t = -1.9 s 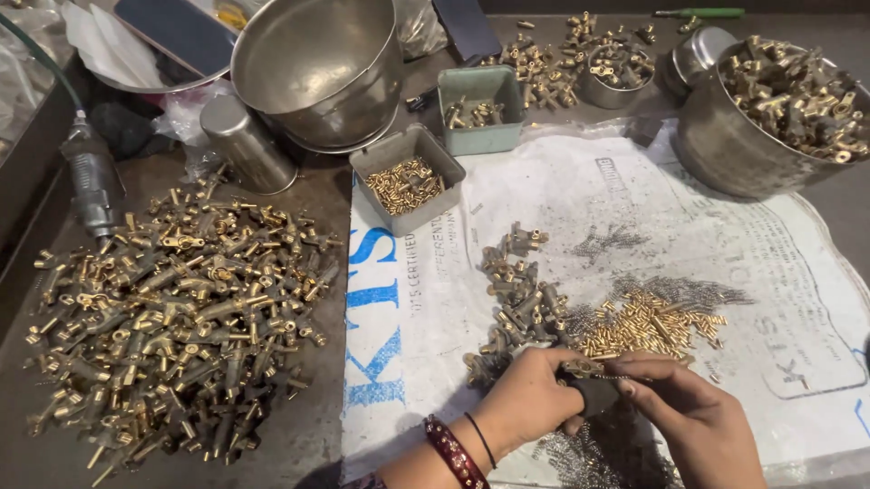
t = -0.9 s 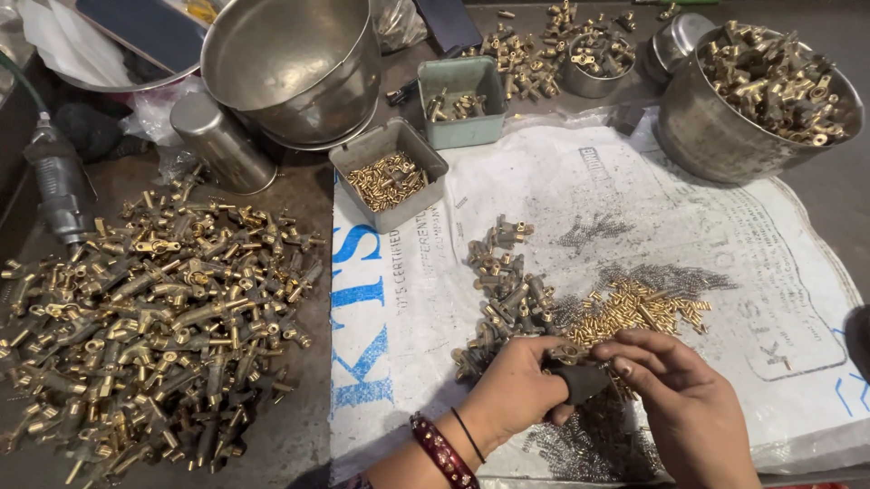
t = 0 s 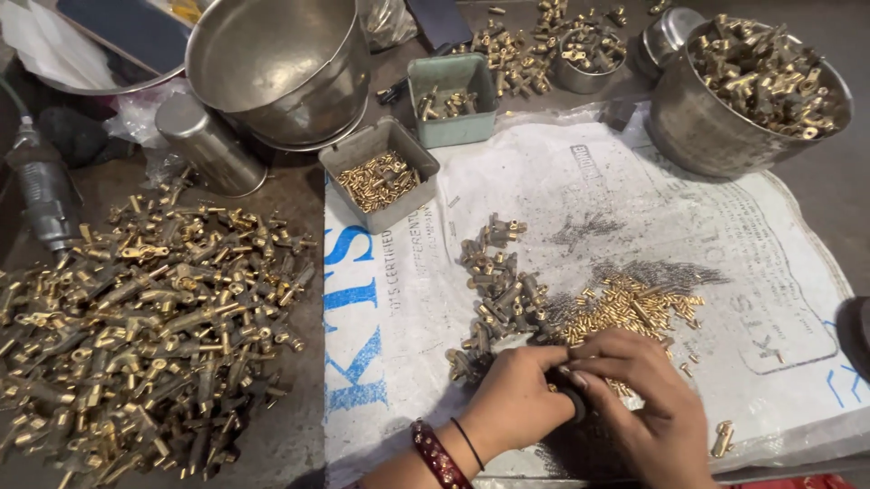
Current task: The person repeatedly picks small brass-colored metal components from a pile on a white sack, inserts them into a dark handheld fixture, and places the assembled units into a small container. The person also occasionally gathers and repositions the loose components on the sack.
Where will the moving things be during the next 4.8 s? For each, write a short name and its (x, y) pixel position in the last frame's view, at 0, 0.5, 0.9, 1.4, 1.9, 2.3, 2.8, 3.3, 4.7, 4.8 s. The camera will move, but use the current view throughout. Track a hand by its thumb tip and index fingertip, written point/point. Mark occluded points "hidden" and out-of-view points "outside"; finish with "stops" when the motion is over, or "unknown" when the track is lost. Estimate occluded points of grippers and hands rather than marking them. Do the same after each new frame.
brass valve body with flange: (560, 376) (571, 368) (578, 377) (581, 379) (582, 379) (552, 413) (539, 395) (540, 393) (542, 414) (537, 421)
left hand: (575, 401)/(581, 378) (590, 385)/(575, 369) (582, 396)/(577, 362) (587, 402)/(589, 372) (586, 406)/(582, 388) (577, 390)/(587, 399) (553, 334)/(570, 379) (548, 349)/(570, 375) (576, 373)/(588, 390) (570, 385)/(585, 390)
right hand: (583, 381)/(584, 365) (652, 314)/(649, 295) (618, 355)/(602, 340) (610, 359)/(595, 344) (614, 352)/(595, 343) (590, 408)/(584, 383) (686, 372)/(697, 366) (640, 368)/(637, 343) (545, 330)/(540, 302) (547, 332)/(544, 301)

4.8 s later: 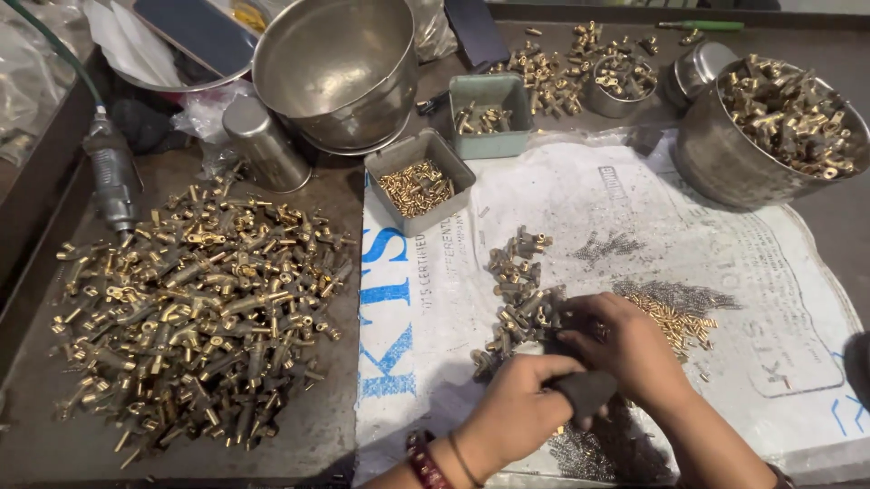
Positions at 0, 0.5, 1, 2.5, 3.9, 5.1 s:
brass valve body with flange: hidden hidden (478, 365) (550, 397) (541, 429) (569, 402)
left hand: (592, 392)/(606, 398) (536, 400)/(539, 414) (507, 377)/(505, 373) (572, 415)/(570, 385) (575, 393)/(593, 400) (580, 427)/(593, 415)
right hand: (567, 340)/(566, 310) (558, 327)/(556, 313) (557, 433)/(545, 411) (608, 383)/(596, 363) (628, 392)/(624, 363) (592, 413)/(590, 399)

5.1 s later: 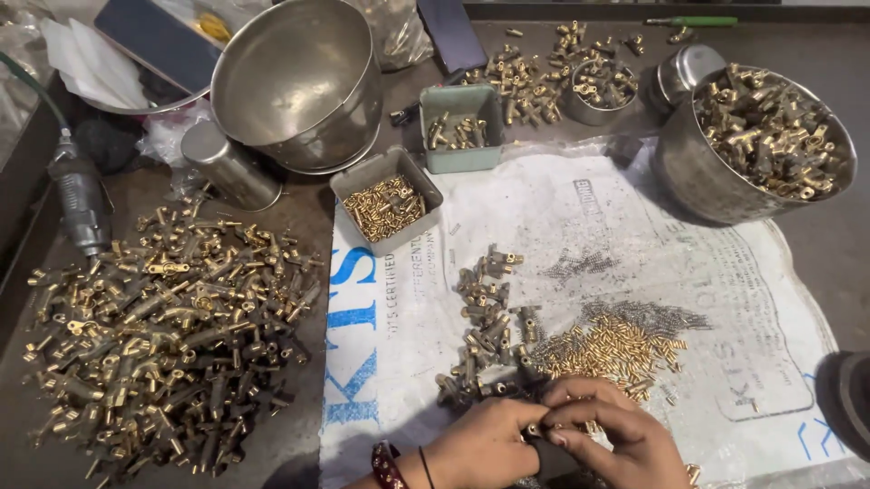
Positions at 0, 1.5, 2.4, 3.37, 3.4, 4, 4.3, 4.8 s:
brass valve body with flange: (534, 431) (546, 447) (530, 425) (490, 438) (489, 439) (455, 427) hidden hidden
left hand: (543, 458)/(559, 443) (551, 472)/(558, 452) (549, 452)/(544, 429) (504, 379)/(527, 401) (504, 380)/(530, 395) (454, 409)/(470, 402) (241, 304)/(215, 273) (446, 296)/(461, 279)
right hand: (558, 440)/(557, 426) (574, 391)/(566, 366) (551, 417)/(556, 408) (567, 419)/(562, 399) (549, 424)/(544, 403) (536, 448)/(543, 437) (539, 431)/(543, 411) (528, 309)/(530, 291)

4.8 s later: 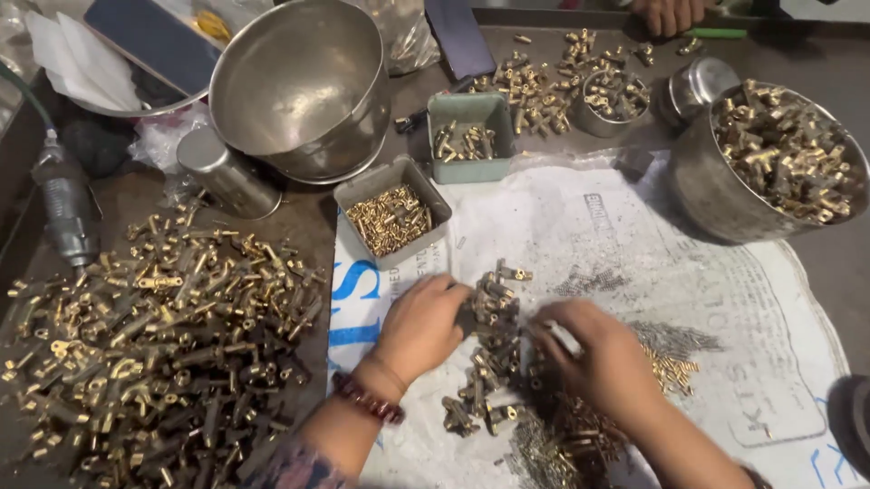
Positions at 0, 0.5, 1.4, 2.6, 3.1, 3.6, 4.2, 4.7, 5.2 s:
brass valve body with flange: hidden (471, 334) (535, 433) (557, 467) (523, 477) (516, 464) (504, 463) (499, 458) hidden
left hand: (453, 319)/(470, 302) (473, 351)/(476, 324) (557, 453)/(558, 425) outside/(560, 462) (548, 447)/(551, 476) (533, 422)/(544, 455) (507, 415)/(524, 427) (508, 409)/(532, 434) (513, 412)/(525, 389)
right hand: (540, 337)/(543, 318) (486, 288)/(480, 271) (650, 422)/(645, 403) (579, 444)/(580, 452) (652, 426)/(655, 411) (619, 430)/(621, 410) (537, 465)/(538, 447) (541, 415)/(543, 404) (554, 363)/(551, 343)

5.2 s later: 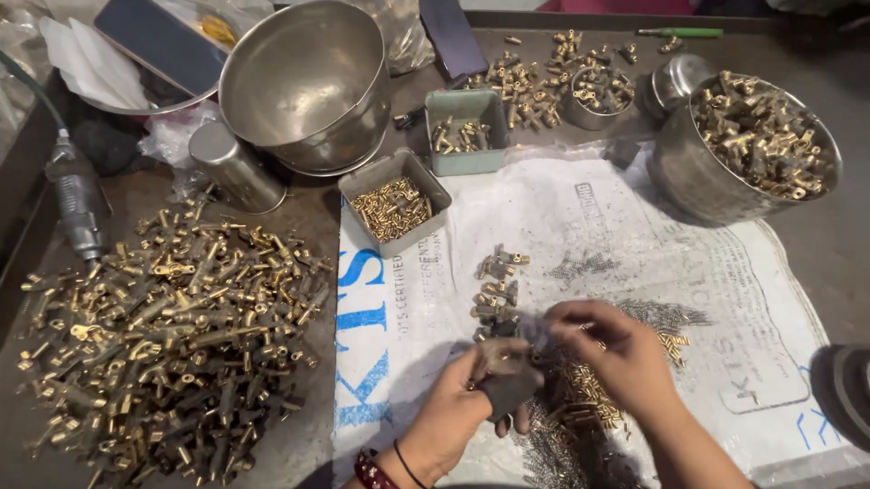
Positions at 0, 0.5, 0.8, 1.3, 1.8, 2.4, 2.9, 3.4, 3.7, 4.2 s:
brass valve body with flange: (504, 359) (514, 404) (515, 404) (519, 391) (520, 406) (536, 424) (536, 420) (546, 434) (512, 448) (506, 439)
left hand: (517, 381)/(528, 360) (535, 419)/(550, 411) (520, 426)/(535, 407) (543, 408)/(548, 395) (520, 428)/(539, 407) (550, 450)/(542, 434) (537, 450)/(541, 437) (556, 466)/(569, 454) (540, 406)/(555, 421) (523, 382)/(540, 422)
right hand: (555, 338)/(551, 320) (546, 314)/(547, 303) (537, 405)/(540, 390) (578, 412)/(562, 377) (579, 382)/(582, 347) (575, 401)/(566, 386) (565, 418)/(563, 402) (569, 424)/(565, 413) (642, 376)/(640, 355) (644, 383)/(649, 374)

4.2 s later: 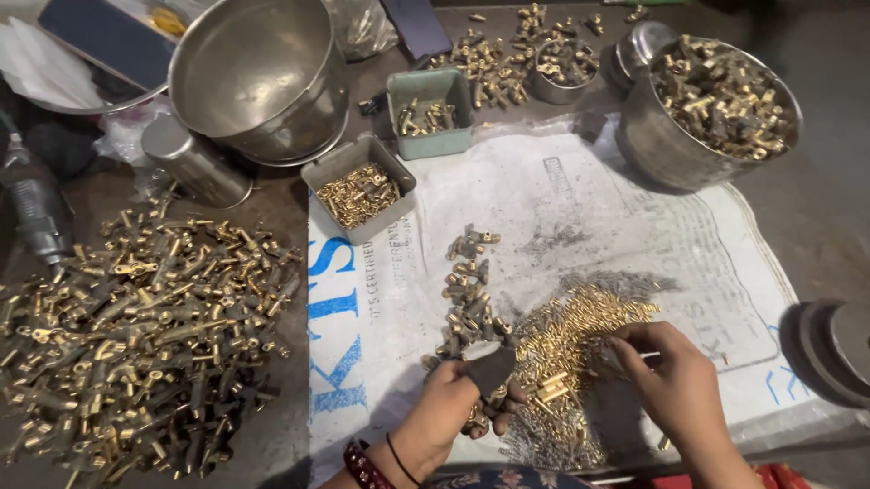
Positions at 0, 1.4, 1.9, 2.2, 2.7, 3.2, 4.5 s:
brass valve body with flange: hidden (503, 375) (508, 391) (508, 393) (505, 391) (500, 387) (506, 393)
left hand: (497, 354)/(516, 392) (527, 392)/(523, 375) (525, 412)/(528, 402) (524, 411)/(526, 405) (518, 412)/(522, 404) (522, 404)/(522, 395) (517, 416)/(532, 396)
right hand: (618, 347)/(623, 338) (540, 295)/(542, 287) (506, 299)/(509, 294) (505, 294)/(509, 291) (505, 299)/(509, 294) (520, 336)/(518, 321) (529, 398)/(528, 389)

